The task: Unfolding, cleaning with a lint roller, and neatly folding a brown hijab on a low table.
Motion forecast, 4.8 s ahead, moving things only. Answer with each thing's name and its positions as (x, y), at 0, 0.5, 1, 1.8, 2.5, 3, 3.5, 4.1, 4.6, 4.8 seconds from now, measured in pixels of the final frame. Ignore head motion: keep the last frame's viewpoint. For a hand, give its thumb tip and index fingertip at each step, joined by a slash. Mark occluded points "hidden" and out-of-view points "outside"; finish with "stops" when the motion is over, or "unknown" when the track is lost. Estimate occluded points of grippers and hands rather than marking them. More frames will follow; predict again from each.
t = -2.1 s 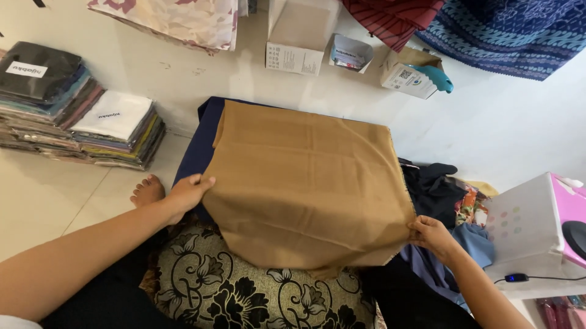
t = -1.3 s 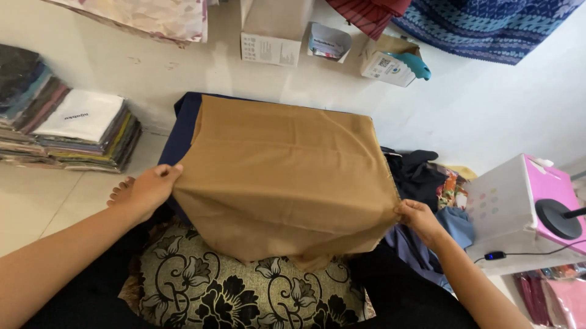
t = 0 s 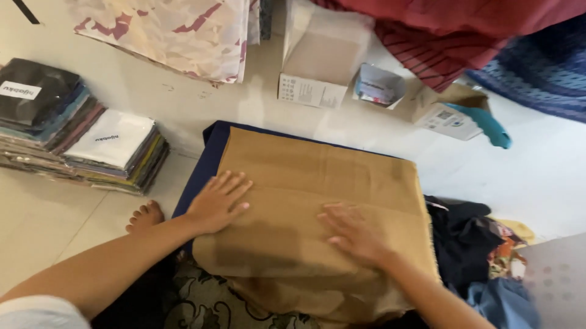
blue-handled lint roller: (482, 122) (482, 122) (482, 122) (482, 122) (463, 106) (366, 192) (260, 194) (258, 189) (367, 215) (412, 230)
left hand: (246, 204)/(246, 182) (267, 181)/(266, 159) (236, 153)/(230, 137) (249, 158)/(243, 141) (206, 166)/(196, 138) (211, 218)/(207, 212) (212, 229)/(205, 231) (213, 230)/(209, 220) (209, 232)/(205, 236) (209, 234)/(204, 238)
right hand: (330, 239)/(323, 213) (331, 206)/(331, 180) (383, 171)/(391, 160) (401, 180)/(412, 171) (462, 118)/(477, 107) (402, 211)/(398, 189) (280, 200)/(269, 188) (280, 193)/(269, 185) (395, 223)/(382, 209) (443, 236)/(425, 222)

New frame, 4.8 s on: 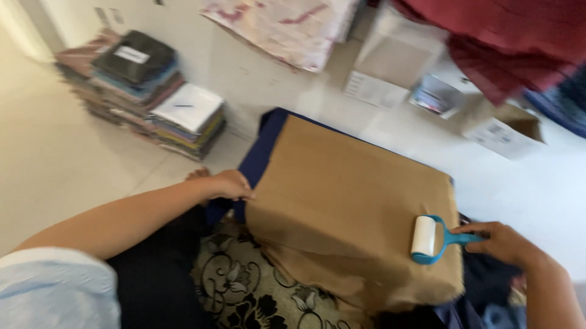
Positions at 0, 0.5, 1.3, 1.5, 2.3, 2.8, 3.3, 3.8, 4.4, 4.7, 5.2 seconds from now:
brown hijab: (353, 215) (341, 213) stops
blue-handled lint roller: (440, 239) (421, 216) (434, 212) (472, 230) (388, 168) (476, 208) (329, 192) (366, 208) (487, 248) (551, 160) (541, 133)
left hand: (252, 198)/(245, 201) (266, 171)/(255, 163) (290, 178)/(292, 157) (294, 174)/(294, 156) (308, 154)/(303, 137) (308, 153)/(305, 137) (295, 187)/(301, 168) (283, 194)/(288, 175) (286, 189)/(292, 169) (284, 188)/(290, 167) (281, 185)/(287, 165)
right hand: (471, 251)/(455, 235) (447, 229)/(440, 212) (462, 214)/(447, 205) (499, 229)/(483, 220) (416, 163)/(399, 162) (509, 214)/(486, 201) (358, 190)/(344, 186) (388, 207)/(375, 205) (522, 249)/(497, 238) (574, 192)/(573, 176) (562, 145)/(565, 139)

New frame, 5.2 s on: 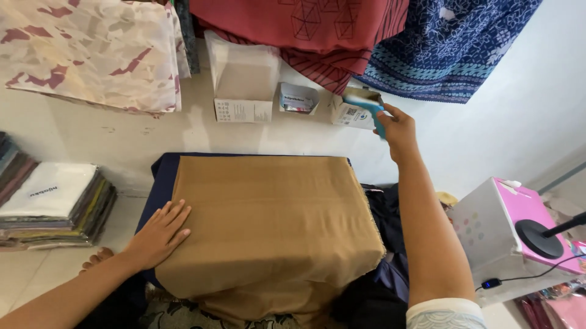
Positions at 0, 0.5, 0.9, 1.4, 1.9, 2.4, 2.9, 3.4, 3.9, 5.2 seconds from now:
brown hijab: (267, 233) (267, 233) (267, 233) (270, 227) (268, 225) (276, 232) (272, 210) (265, 227) (265, 219) (269, 201)
left hand: (190, 230)/(191, 207) (175, 259)/(174, 268) (154, 290)/(150, 273) (166, 282)/(164, 276) (170, 287)/(156, 274) (155, 205)/(161, 210) (168, 135)/(161, 137) (179, 164)/(172, 165) (171, 200)/(162, 198) (185, 209)/(180, 223)
right hand: (383, 111)/(384, 106) (389, 203)/(382, 207) (391, 268)/(380, 259) (375, 263)/(374, 264) (369, 270)/(366, 265) (395, 200)/(395, 204) (361, 147)/(365, 149) (339, 172)/(345, 172) (365, 194)/(370, 194) (343, 247)/(353, 243)

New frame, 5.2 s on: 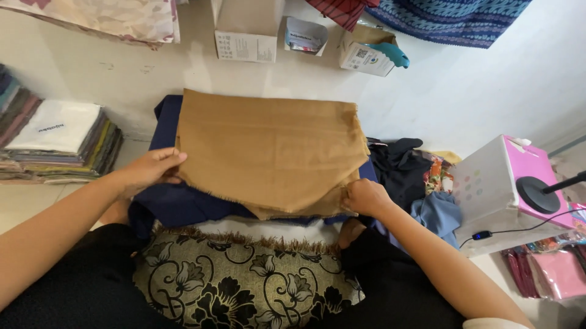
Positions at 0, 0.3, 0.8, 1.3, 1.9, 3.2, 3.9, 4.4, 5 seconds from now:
brown hijab: (272, 154) (271, 152) (272, 152) (267, 140) (268, 153) (266, 160) stops
left hand: (185, 155)/(181, 168) (175, 142)/(176, 153) (177, 145)/(179, 154) (167, 143)/(171, 148) (164, 191)/(163, 204) (170, 191)/(163, 202) (170, 192)/(161, 204) (170, 193)/(162, 205) (164, 165)/(162, 161)
right hand: (344, 201)/(354, 199) (351, 199)/(362, 198) (346, 199)/(352, 200) (371, 172)/(368, 176) (381, 212)/(388, 228) (355, 176)/(351, 159) (380, 203)/(378, 199) (355, 168)/(357, 166) (358, 155)/(355, 158)

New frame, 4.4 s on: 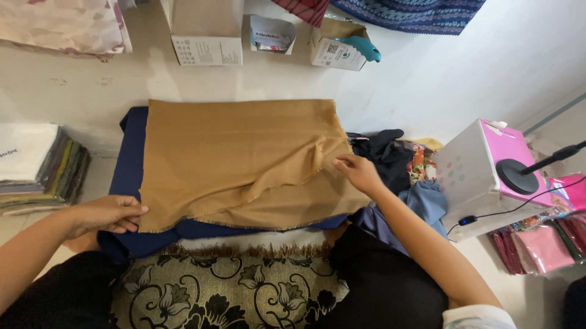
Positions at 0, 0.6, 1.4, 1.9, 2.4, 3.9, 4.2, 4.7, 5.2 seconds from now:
brown hijab: (247, 164) (246, 164) (250, 166) (252, 170) (252, 170) (255, 171) (251, 169) (251, 133) (248, 110)
left hand: (146, 208)/(137, 222) (135, 180)/(133, 176) (157, 224)/(148, 217) (144, 227)/(142, 217) (146, 233)/(144, 225) (153, 227)/(144, 218) (145, 226)/(140, 224) (139, 114)/(141, 118) (90, 100)/(91, 102)
right hand: (337, 164)/(340, 161) (340, 150)/(337, 154) (363, 199)/(373, 195) (374, 193)/(374, 189) (370, 197)/(378, 196) (366, 204)/(370, 200) (369, 207)/(371, 207) (378, 119)/(373, 122) (396, 100)/(387, 98)

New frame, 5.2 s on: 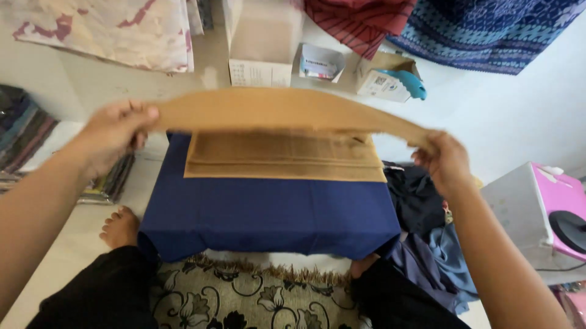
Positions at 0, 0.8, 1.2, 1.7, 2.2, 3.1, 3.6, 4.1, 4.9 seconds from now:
brown hijab: (286, 133) (280, 186) (280, 191) (280, 195) (282, 194) (276, 187) (274, 180) stops
blue-handled lint roller: (407, 81) (407, 81) (407, 81) (407, 81) (407, 81) (407, 81) (407, 81) (407, 81) (395, 72)
left hand: (152, 114)/(152, 116) (170, 233)/(163, 236) (174, 158)/(166, 159) (207, 140)/(193, 140) (198, 127)/(191, 129) (196, 115)/(190, 117) (251, 132)/(249, 123) (222, 154)/(219, 139) (219, 164)/(213, 140)
right hand: (435, 137)/(426, 133) (394, 227)/(393, 236) (380, 162)/(386, 170) (358, 144)/(368, 146) (366, 142)/(367, 132) (360, 143)/(359, 133) (314, 143)/(315, 137) (338, 158)/(342, 145) (407, 89)/(415, 77)

